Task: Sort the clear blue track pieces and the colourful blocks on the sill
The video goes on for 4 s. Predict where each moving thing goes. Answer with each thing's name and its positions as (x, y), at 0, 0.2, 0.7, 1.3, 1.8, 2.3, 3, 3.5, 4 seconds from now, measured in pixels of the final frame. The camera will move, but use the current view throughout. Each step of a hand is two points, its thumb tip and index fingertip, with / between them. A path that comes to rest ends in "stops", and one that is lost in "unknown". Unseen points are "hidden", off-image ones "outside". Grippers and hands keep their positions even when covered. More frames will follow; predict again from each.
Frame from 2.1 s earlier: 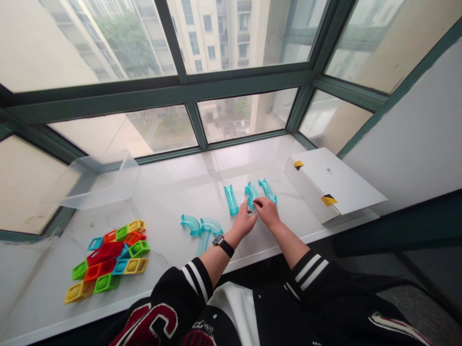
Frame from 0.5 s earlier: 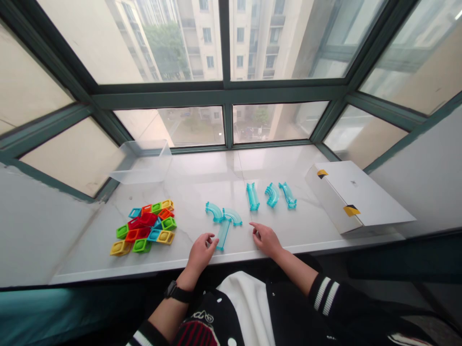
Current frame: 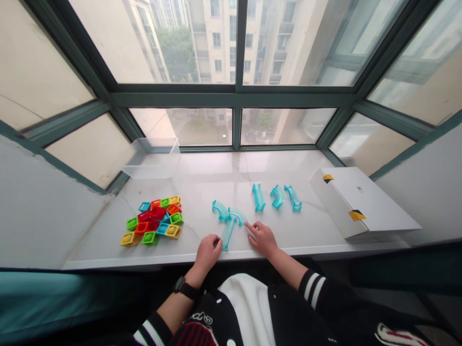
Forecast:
straight clear blue track piece: (229, 234) (229, 233) (224, 233) (214, 222) (231, 219) (257, 205) (259, 195) stops
left hand: (221, 240)/(220, 245) (220, 239)/(220, 245) (216, 240)/(215, 246) (216, 233)/(217, 236) (227, 227)/(226, 233) (254, 215)/(251, 219) (260, 210)/(261, 201) stops
right hand: (250, 234)/(246, 223) (250, 234)/(246, 224) (250, 234)/(246, 224) (250, 234)/(245, 224) (255, 233)/(251, 223) (259, 221)/(255, 216) (266, 203)/(262, 200) stops

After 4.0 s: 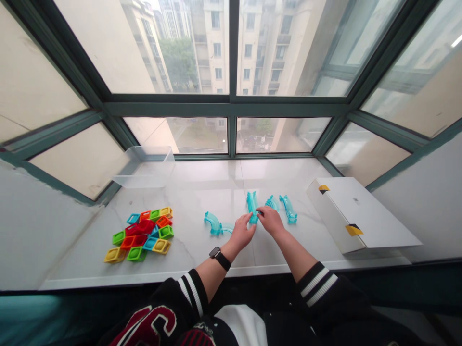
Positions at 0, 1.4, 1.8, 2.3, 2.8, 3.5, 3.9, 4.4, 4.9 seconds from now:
curved clear blue track piece: (227, 228) (227, 228) (227, 228) (230, 234) (241, 245) (255, 243) (274, 233) (278, 203) (274, 204)
curved clear blue track piece: (214, 222) (214, 222) (214, 222) (211, 225) (218, 230) (221, 232) stops
curved clear blue track piece: (212, 225) (212, 225) (212, 225) (209, 227) (216, 231) stops
left hand: (254, 226)/(254, 213) (252, 225)/(249, 214) (212, 232)/(213, 224) (215, 238)/(212, 232) (218, 243)/(219, 234) (215, 238)/(215, 229) (210, 234)/(210, 227) stops
right hand: (259, 214)/(255, 211) (256, 215)/(253, 211) (258, 242)/(252, 238) (241, 244)/(236, 239) (255, 253)/(250, 251) (267, 256)/(262, 258) (287, 247)/(282, 244) (284, 213)/(280, 212) (280, 213)/(276, 212)

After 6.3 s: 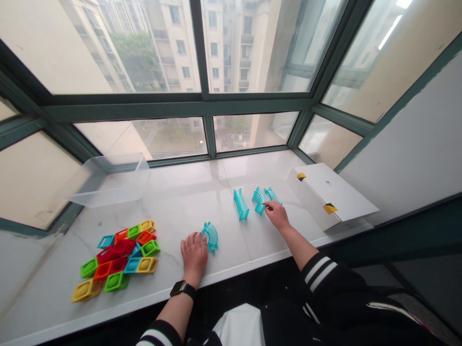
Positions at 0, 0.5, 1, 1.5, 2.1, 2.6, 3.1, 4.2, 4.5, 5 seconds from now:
curved clear blue track piece: (212, 235) (212, 235) (212, 235) (211, 237) (234, 238) (237, 240) (263, 207) (262, 198) stops
left hand: (203, 239)/(202, 234) (205, 240)/(203, 238) (212, 243)/(211, 245) (201, 241)/(204, 246) (210, 245)/(210, 247) (211, 249)/(211, 248) (259, 232)/(258, 217) (265, 211)/(260, 200) stops
right hand: (266, 207)/(262, 205) (269, 210)/(266, 204) (225, 255)/(218, 239) (220, 250)/(216, 248) (246, 250)/(241, 249) (247, 251)/(242, 251) (268, 222)/(263, 220) (266, 205)/(263, 204) stops

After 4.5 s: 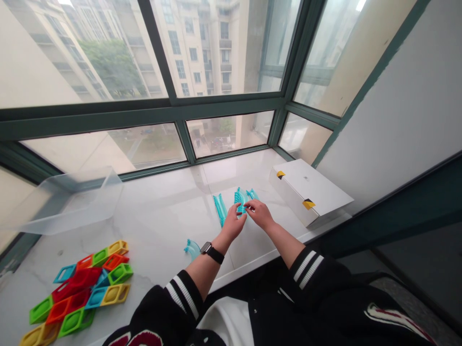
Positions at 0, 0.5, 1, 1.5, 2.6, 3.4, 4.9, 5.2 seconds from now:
curved clear blue track piece: (192, 249) (192, 249) (192, 249) (192, 249) (202, 257) (248, 228) (242, 202) (242, 202)
left hand: (246, 214)/(241, 203) (246, 214)/(241, 204) (246, 215)/(240, 203) (242, 218)/(238, 206) (203, 271)/(205, 263) (216, 257)/(220, 253) (244, 212)/(239, 201) (244, 212)/(238, 201)
right hand: (247, 208)/(244, 207) (247, 208)/(243, 207) (248, 209)/(243, 205) (250, 211)/(246, 201) (218, 263)/(211, 264) (259, 240)/(257, 238) (248, 205)/(245, 204) (248, 206)/(245, 205)

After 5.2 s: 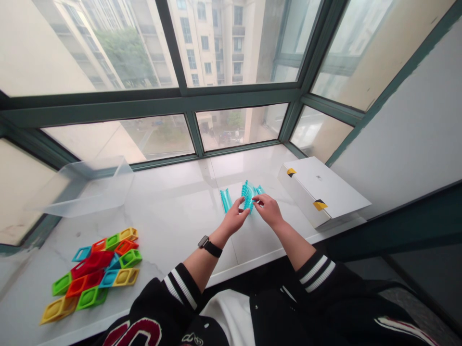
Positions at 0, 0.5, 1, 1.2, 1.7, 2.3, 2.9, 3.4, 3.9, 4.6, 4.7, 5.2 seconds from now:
cluster of colourful blocks: (94, 273) (94, 273) (94, 273) (94, 273) (94, 273) (105, 267) (128, 261) (172, 251) (187, 251) stops
red block: (100, 260) (100, 260) (100, 260) (100, 260) (100, 260) (108, 258) (130, 251) (175, 243) (189, 242) (194, 242) (195, 242) (220, 235)
yellow block: (126, 277) (126, 277) (126, 277) (126, 277) (126, 277) (132, 273) (154, 267) (194, 265) (207, 268) (211, 267) stops
left hand: (250, 209)/(245, 197) (250, 209)/(245, 197) (247, 210)/(244, 197) (232, 215)/(233, 204) (127, 260)/(126, 255) (84, 270)/(86, 262) (112, 262)/(109, 255) (157, 252)/(155, 242) (177, 250)/(178, 238) (202, 254)/(186, 233) (202, 253)/(186, 232) (197, 253)/(194, 235)
right hand: (255, 202)/(252, 201) (255, 204)/(251, 200) (255, 204)/(250, 199) (256, 205)/(253, 195) (260, 239)/(257, 238) (260, 237)/(258, 236) (260, 237)/(258, 236) (260, 237)/(258, 236) (259, 238)/(257, 237) (194, 251)/(194, 236) (195, 249)/(195, 239) (220, 247)/(220, 232)

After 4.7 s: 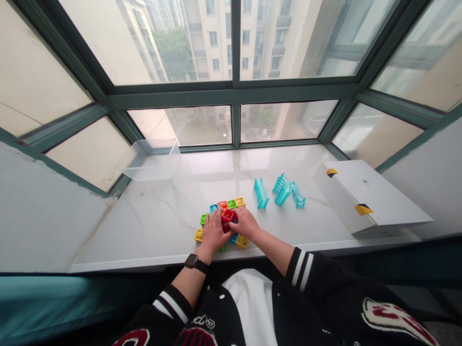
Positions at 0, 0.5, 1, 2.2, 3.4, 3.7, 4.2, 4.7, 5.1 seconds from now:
red block: (229, 217) (255, 214) (254, 225) (294, 215) (286, 214) stops
yellow block: (242, 241) (242, 241) (242, 241) (242, 241) (242, 241) (241, 239) (252, 235) (259, 221) (254, 223)
left hand: (234, 229)/(223, 208) (235, 224)/(233, 209) (246, 227)/(251, 222) (240, 222)/(235, 209) (239, 221)/(236, 210) (240, 223)/(236, 211) (236, 223)/(234, 213) (253, 231)/(252, 212) (252, 230)/(249, 215)
right hand: (229, 223)/(230, 215) (255, 223)/(255, 212) (255, 234)/(253, 219) (289, 219)/(296, 207) (264, 232)/(263, 227) (244, 249)/(243, 240) (256, 241)/(254, 232) (266, 224)/(264, 213) (261, 224)/(257, 216)

